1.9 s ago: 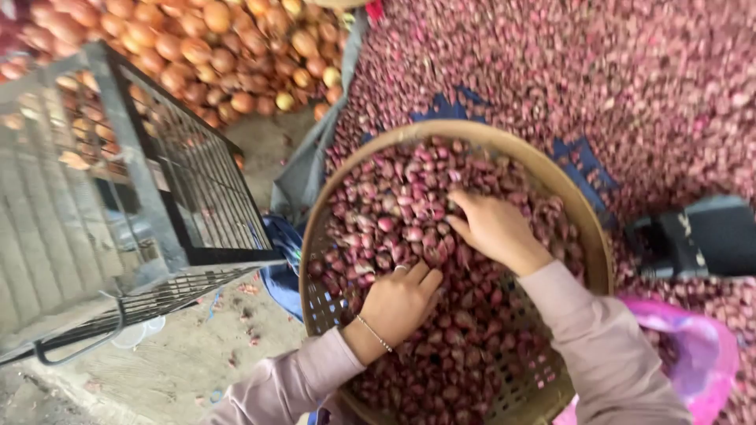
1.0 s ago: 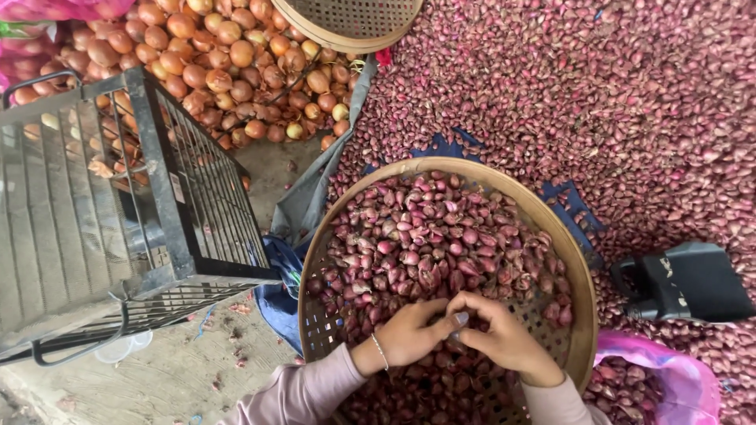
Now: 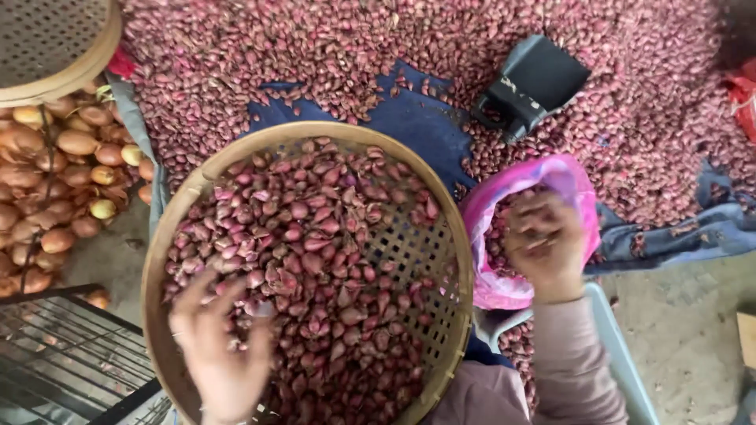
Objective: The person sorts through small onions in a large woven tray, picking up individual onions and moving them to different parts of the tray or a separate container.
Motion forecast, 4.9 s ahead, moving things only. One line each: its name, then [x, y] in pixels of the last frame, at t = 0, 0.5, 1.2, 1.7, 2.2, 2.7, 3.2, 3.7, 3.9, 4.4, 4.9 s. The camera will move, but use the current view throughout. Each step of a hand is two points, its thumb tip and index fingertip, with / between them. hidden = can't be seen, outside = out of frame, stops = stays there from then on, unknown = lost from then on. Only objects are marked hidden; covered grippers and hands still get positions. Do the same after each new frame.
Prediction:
handful of small red onions: hidden hidden hidden hidden hidden [164, 264] [168, 267] [172, 270] [177, 287] [254, 312] [274, 301]
few small red onions: hidden hidden hidden hidden hidden [78, 391] hidden hidden hidden hidden outside
left hand: [263, 305]/[236, 281] [272, 281]/[239, 245] outside/[353, 405] [174, 279]/[171, 263] [178, 345]/[160, 321] [57, 391]/[88, 364] [131, 346]/[136, 351] [139, 336]/[141, 337] [164, 327]/[172, 330] [172, 332]/[172, 330] [116, 417]/[140, 390]
right hand: [537, 202]/[546, 205] [493, 161]/[489, 154] [263, 235]/[253, 229] [242, 237]/[233, 234] [202, 262]/[181, 258] [156, 256]/[143, 254] [165, 303]/[183, 277] [166, 311]/[177, 291] [162, 265]/[164, 284] [260, 317]/[246, 322] [277, 336]/[259, 330]

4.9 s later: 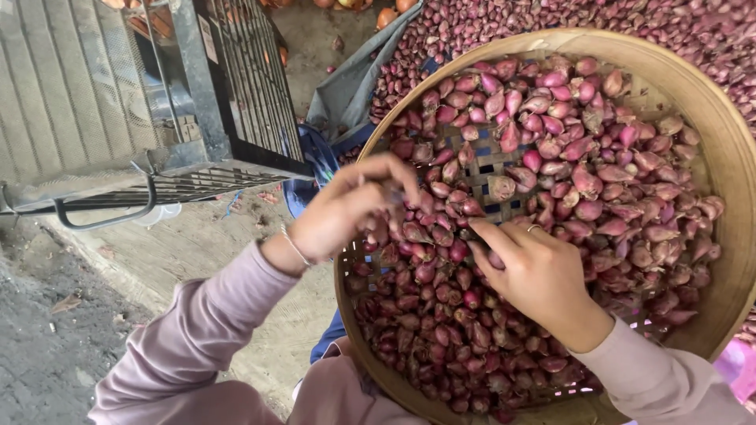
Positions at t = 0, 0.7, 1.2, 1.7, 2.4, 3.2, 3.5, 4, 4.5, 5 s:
handful of small red onions: [549, 234] [593, 251] [670, 239] outside outside outside outside hidden hidden hidden
few small red onions: [380, 218] [427, 249] [458, 269] [507, 203] [552, 221] [608, 243] outside hidden hidden hidden
left hand: [393, 194]/[417, 192] [431, 272]/[445, 277] [476, 290]/[481, 284] [533, 223]/[542, 220] [540, 184]/[538, 194] [641, 222]/[624, 233] outside outside [621, 270]/[666, 258] [557, 270]/[585, 250]
right hand: [478, 249]/[474, 231] [575, 232]/[574, 234] [576, 219]/[572, 188] outside [627, 139]/[606, 103] outside/[749, 325] outside outside [718, 329]/[740, 315] outside

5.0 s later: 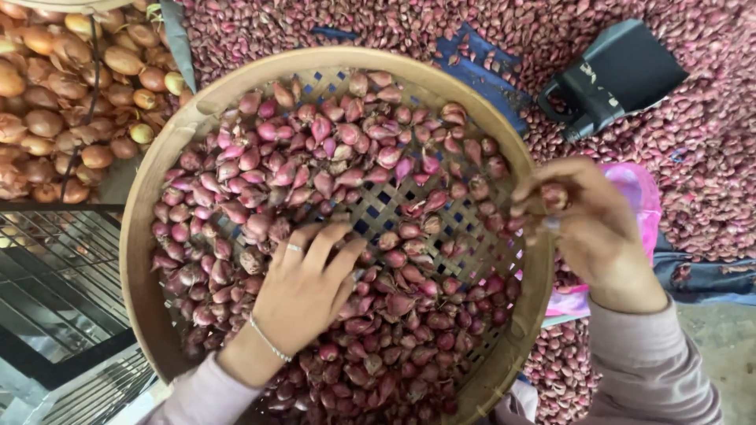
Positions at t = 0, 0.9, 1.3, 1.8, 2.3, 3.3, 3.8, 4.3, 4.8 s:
handful of red and pale onions: [554, 197] [504, 235] [484, 250] [477, 286] [467, 287] hidden hidden [400, 156] [390, 159]
left hand: [359, 270]/[361, 241] [299, 289]/[304, 264] [367, 296]/[377, 291] [346, 299]/[360, 295] [279, 280]/[312, 268] [213, 234]/[226, 212] [257, 260]/[251, 234] [262, 302]/[245, 282] [292, 246]/[307, 262]
right hand: [548, 216]/[534, 181] [428, 273]/[437, 251] [504, 233]/[472, 237] [445, 303]/[443, 287] [445, 283]/[437, 270] [363, 390]/[365, 382] [296, 208]/[284, 193] [380, 143]/[380, 152] [381, 154]/[376, 143]

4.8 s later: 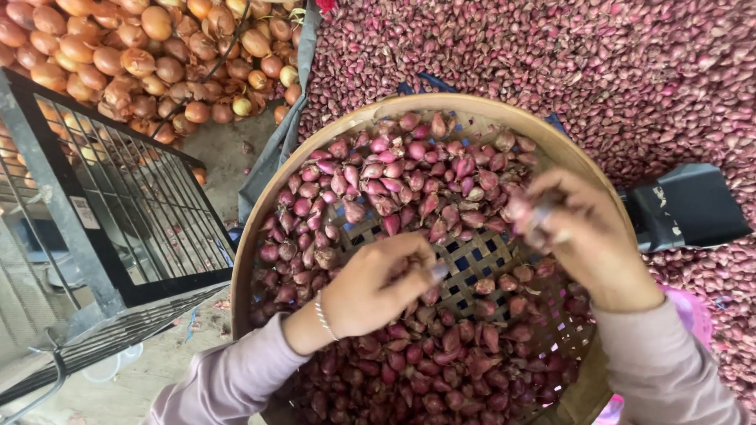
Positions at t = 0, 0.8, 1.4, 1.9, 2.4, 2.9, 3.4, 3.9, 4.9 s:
handful of red and pale onions: [537, 222] [583, 213] [618, 205] hidden hidden hidden [543, 176] hidden hidden
few small red onions: hidden hidden hidden [385, 184] hidden hidden hidden [345, 298] [382, 218]
left hand: [433, 266]/[429, 283] [454, 231]/[456, 208] [475, 194]/[481, 165] [394, 168]/[411, 164] [443, 189]/[453, 179] [452, 194]/[451, 184] [434, 354]/[425, 339] [353, 280]/[359, 282] [394, 202]/[396, 198]
right hand: [533, 216]/[527, 205] [489, 205]/[485, 194] [628, 192]/[597, 178] [503, 227]/[494, 210] [466, 209]/[472, 194] [473, 211]/[466, 195] [500, 184]/[490, 179] [467, 185]/[460, 177] [464, 234]/[458, 229]

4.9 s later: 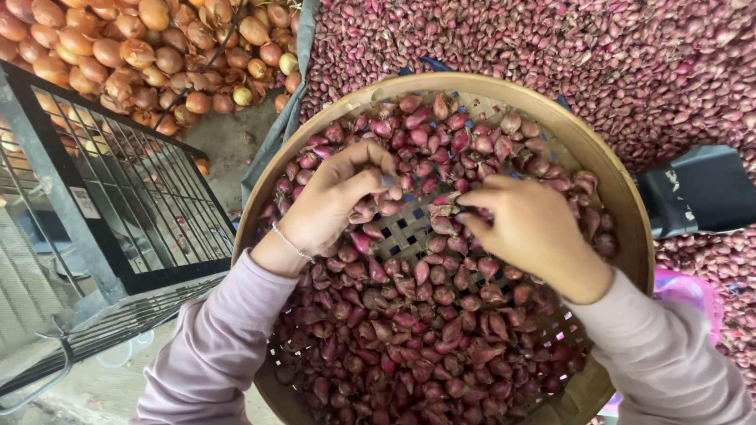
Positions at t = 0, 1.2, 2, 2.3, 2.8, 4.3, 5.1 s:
few small red onions: [376, 198] [480, 217] hidden hidden hidden hidden hidden
handful of small red onions: hidden hidden hidden hidden hidden [563, 159] [490, 133]
left hand: [388, 182]/[389, 178] [497, 239]/[494, 222] [590, 232]/[628, 211] [467, 214]/[482, 185] [421, 315]/[444, 306] [465, 127]/[469, 128] [329, 198]/[343, 169]
right hand: [462, 214]/[456, 209] [731, 303]/[710, 299] outside [645, 247]/[640, 226] [521, 152]/[500, 131] [553, 141]/[544, 125] [469, 125]/[459, 117]

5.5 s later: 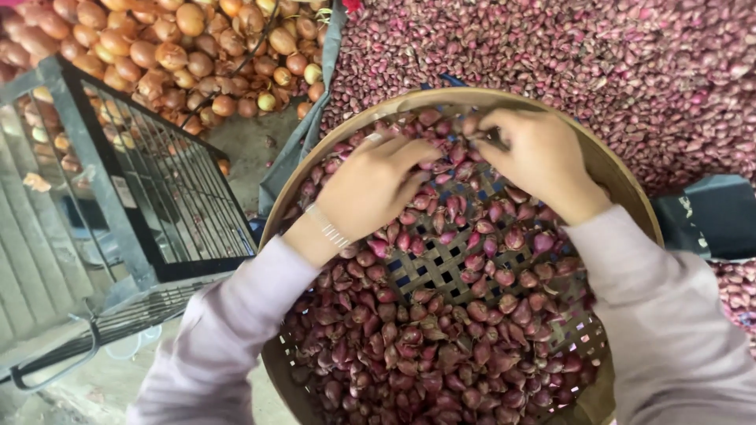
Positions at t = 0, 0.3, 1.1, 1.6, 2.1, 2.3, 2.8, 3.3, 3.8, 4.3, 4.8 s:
handful of small red onions: [496, 139] [597, 169] [458, 193] hidden hidden hidden [394, 247] [400, 236] [406, 223] [413, 209] [435, 189]
few small red onions: hidden hidden hidden hidden [375, 359] [364, 363] [267, 306] [263, 279] [258, 250] [273, 276] hidden
left hand: [423, 175]/[438, 156] [431, 148]/[439, 154] [260, 228]/[270, 219] [316, 259]/[323, 265] [355, 375]/[376, 365] [358, 372]/[362, 375] [295, 288]/[282, 312] [343, 261]/[332, 249] [243, 242]/[283, 233] [296, 262]/[296, 273] [345, 283]/[321, 274]
right hand: [475, 149]/[476, 130] [610, 155]/[589, 148] [438, 169]/[423, 188] [400, 239]/[402, 233] [401, 372]/[378, 346] [380, 353]/[376, 355] [359, 259]/[374, 273] [438, 223]/[436, 209] [351, 283]/[358, 282] [421, 192]/[383, 176] [415, 195]/[399, 188]

